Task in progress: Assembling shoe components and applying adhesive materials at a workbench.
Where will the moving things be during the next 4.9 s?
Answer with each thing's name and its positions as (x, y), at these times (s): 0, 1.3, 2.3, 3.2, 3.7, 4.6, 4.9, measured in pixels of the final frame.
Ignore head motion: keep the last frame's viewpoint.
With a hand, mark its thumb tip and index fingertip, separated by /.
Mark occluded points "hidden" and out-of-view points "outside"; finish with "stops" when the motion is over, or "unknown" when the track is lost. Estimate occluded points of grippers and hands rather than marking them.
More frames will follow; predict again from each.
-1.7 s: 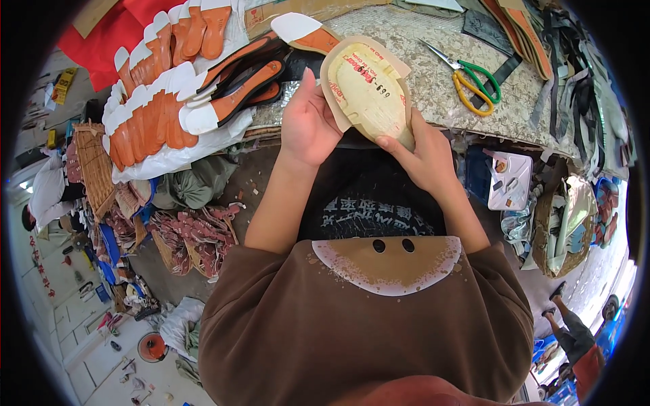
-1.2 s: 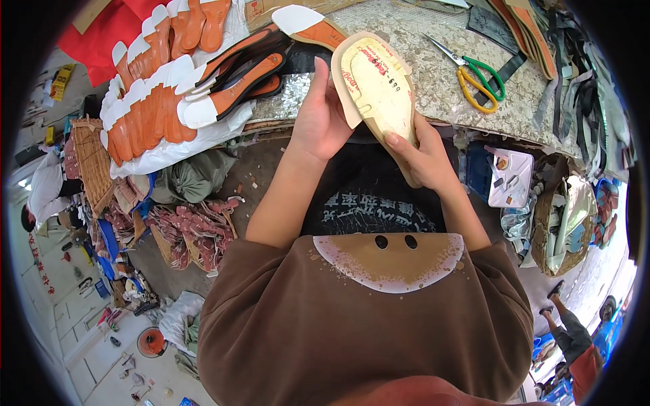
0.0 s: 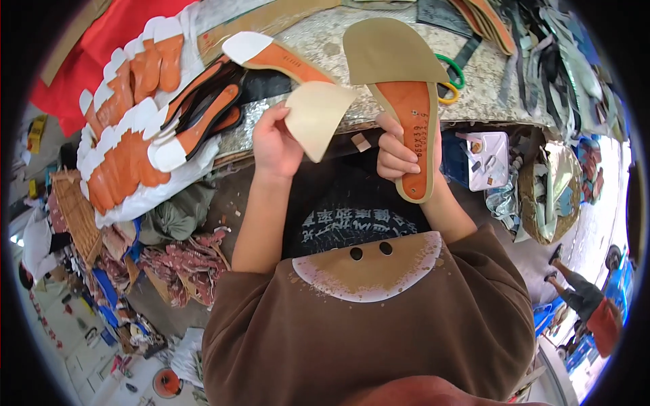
orange insole with tan edging: (407, 114) (390, 127) (386, 123) (375, 133) (407, 147) (387, 132) (359, 151)
beige toe cover piece: (391, 53) (361, 73) (363, 72) (350, 82) (406, 89) (370, 79) (337, 106)
beige toe cover piece: (318, 116) hidden (303, 78) stops
left hand: (285, 107)/(302, 92) (347, 82)/(334, 67) (326, 90)/(315, 106) (314, 85)/(302, 103) (389, 128)/(376, 135) (340, 127)/(320, 121) (272, 110)/(311, 38)
right hand: (434, 107)/(401, 134) (411, 118)/(387, 159) (416, 112)/(379, 159) (398, 118)/(374, 166) (412, 128)/(377, 162) (400, 132)/(394, 176) (371, 149)/(374, 198)

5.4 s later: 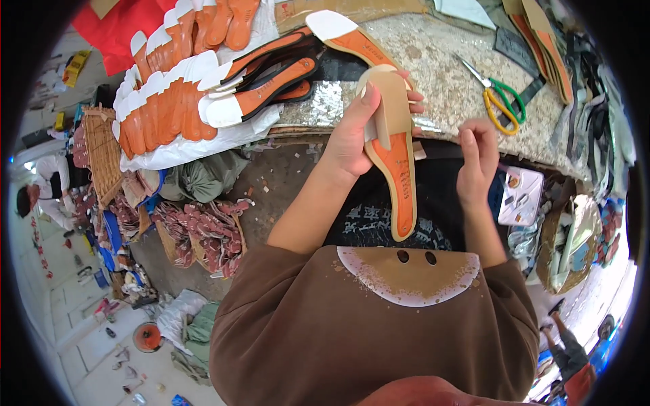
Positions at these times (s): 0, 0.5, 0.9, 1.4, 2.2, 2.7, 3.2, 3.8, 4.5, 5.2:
orange insole with tan edging: (395, 155) (402, 166) (408, 165) (398, 165) (401, 171) (400, 169) (400, 169) (404, 167) stops
beige toe cover piece: (391, 104) (411, 119) (411, 117) (412, 100) (410, 113) (417, 111) (415, 111) (419, 111) (421, 111) (419, 119)
left hand: (364, 80)/(406, 75) (379, 88)/(407, 83) (410, 111)/(433, 76) (414, 91)/(425, 91) (410, 87)/(422, 95) (412, 82)/(426, 98) (417, 87)/(427, 101) (418, 88)/(432, 98) (422, 91)/(437, 103) (419, 92)/(437, 104)
right hand: (450, 131)/(452, 132) (424, 131)/(429, 145) (420, 135)/(426, 146) (410, 129)/(412, 112) (411, 129)/(414, 99) (413, 130)/(421, 94) (414, 130)/(417, 98) (414, 129)/(426, 95) (416, 130)/(428, 99) (416, 130)/(429, 100)

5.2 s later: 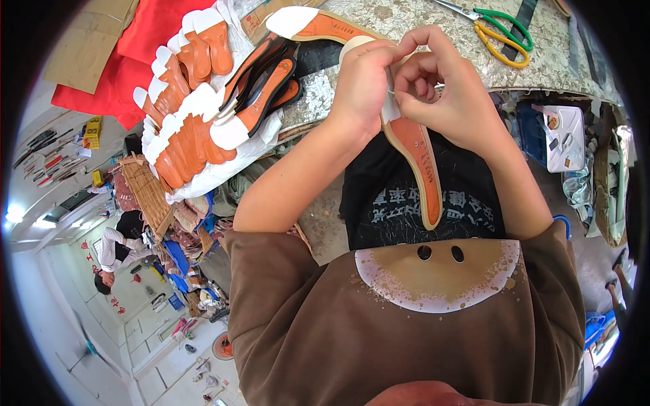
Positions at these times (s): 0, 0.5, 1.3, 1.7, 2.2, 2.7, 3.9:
beige toe cover piece: (402, 81) (404, 87) (402, 84) (403, 85) (401, 66) (402, 64) (406, 94)
left hand: (394, 52)/(419, 58) (394, 52)/(408, 64) (384, 52)/(396, 57) (382, 50)/(397, 51) (384, 49)/(399, 51) (388, 50)/(398, 54) (391, 53)/(410, 62)
right hand: (401, 95)/(401, 57) (409, 89)/(411, 51) (458, 170)/(451, 173) (429, 117)/(438, 113) (400, 92)/(400, 81) (401, 98)/(398, 83) (402, 79)/(414, 61)

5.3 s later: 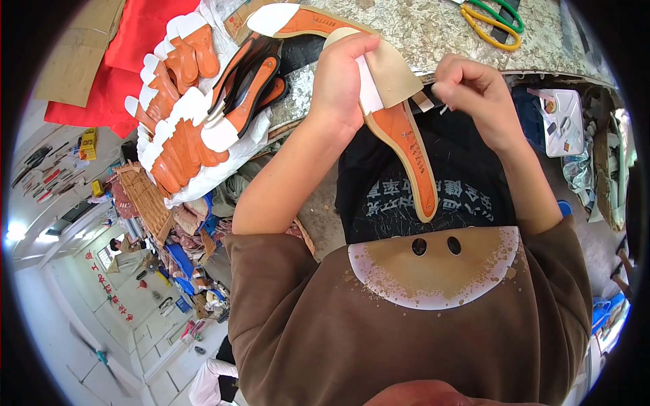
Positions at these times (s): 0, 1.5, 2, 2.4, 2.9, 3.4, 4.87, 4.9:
beige toe cover piece: (392, 74) (395, 78) (392, 73) (393, 71) (387, 65) (381, 64) (394, 59) (394, 59)
right hand: (438, 86)/(444, 88) (402, 58)/(401, 48) (501, 120)/(501, 114) (412, 98)/(418, 91) (399, 94)/(400, 86) (394, 96)/(397, 88) (402, 102)/(408, 97) (402, 102)/(409, 98)

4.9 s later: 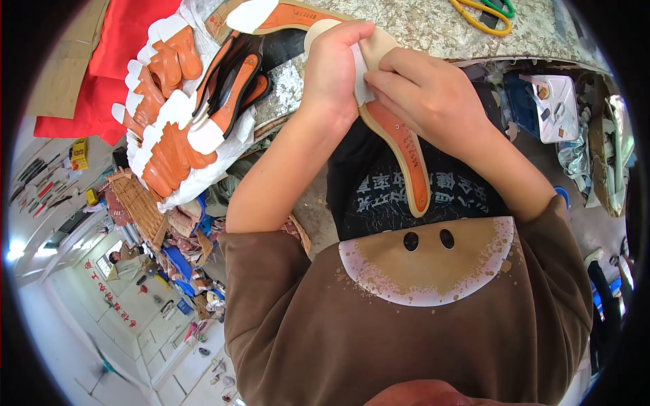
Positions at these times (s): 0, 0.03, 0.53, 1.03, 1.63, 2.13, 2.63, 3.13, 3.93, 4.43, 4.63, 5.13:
orange insole with tan edging: (388, 124) (388, 124) (389, 128) (381, 114) (402, 111) (401, 114) (410, 117) (407, 109) stops
beige toe cover piece: (378, 49) (378, 49) (375, 45) (365, 62) (380, 58) (387, 36) (431, 62) (430, 48) (410, 35) (407, 36) (410, 41) (415, 53)
left hand: (363, 26)/(376, 28) (364, 26)/(377, 28) (361, 26)/(375, 31) (334, 29)/(349, 28) (303, 40)/(346, 11) (360, 34)/(376, 11) (395, 52)/(406, 20) (375, 49)/(385, 23) (373, 56)/(377, 22) (377, 59)/(373, 22) (377, 63)/(377, 23) (374, 70)/(377, 23)
right hand: (388, 93)/(394, 88) (388, 93)/(395, 88) (378, 95)/(388, 88) (493, 115)/(493, 112) (490, 109)/(497, 100) (379, 71)/(389, 73) (445, 73)/(423, 82) (449, 53)/(442, 16) (406, 62)/(400, 47) (411, 66)/(403, 52) (411, 71)/(409, 59) (426, 64)/(419, 46)

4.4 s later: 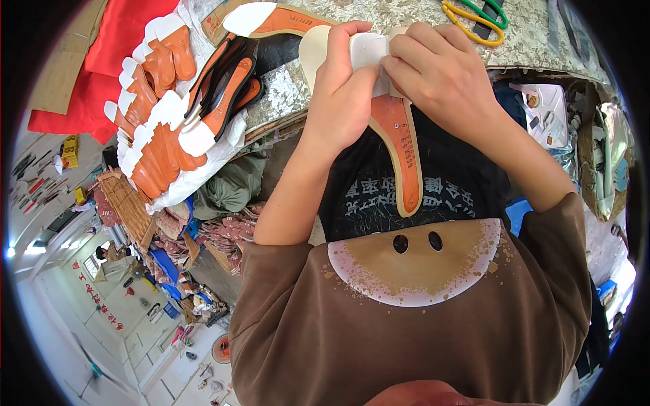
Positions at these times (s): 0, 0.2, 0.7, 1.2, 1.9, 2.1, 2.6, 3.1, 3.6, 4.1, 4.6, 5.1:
orange insole with tan edging: (393, 118) (394, 120) (395, 119) (393, 113) (387, 109) (390, 102) (463, 52) hidden hidden hidden hidden hidden
beige toe cover piece: (400, 46) (402, 51) (407, 63) (389, 60) (365, 57) (367, 50) outside hidden hidden hidden hidden hidden
beige toe cover piece: (313, 49) (313, 49) (313, 49) (313, 49) (313, 49) (313, 49) (313, 49) (313, 49) (313, 55) (279, 105) (249, 99) (246, 114)
orange insole with tan edging: (284, 20) (284, 20) (284, 20) (284, 20) (284, 20) (284, 20) (284, 20) (284, 20) (284, 20) (281, 14) (329, 94) (327, 93)
left hand: (370, 68)/(368, 31) (369, 71)/(371, 32) (366, 78)/(371, 32) (318, 41)/(355, 27) (319, 54)/(367, 46) (364, 59)/(366, 43) (419, 14)/outside (286, 44)/(308, 54) (314, 68)/(297, 62) (277, 99)/(274, 90) (254, 87)/(279, 58) (253, 91)/(284, 55)
right hand: (402, 75)/(395, 61) (402, 79)/(400, 68) (417, 73)/(411, 56) (488, 69)/(478, 59) (417, 171)/(385, 129) (484, 91)/(477, 91) (486, 107)/(433, 100) unknown

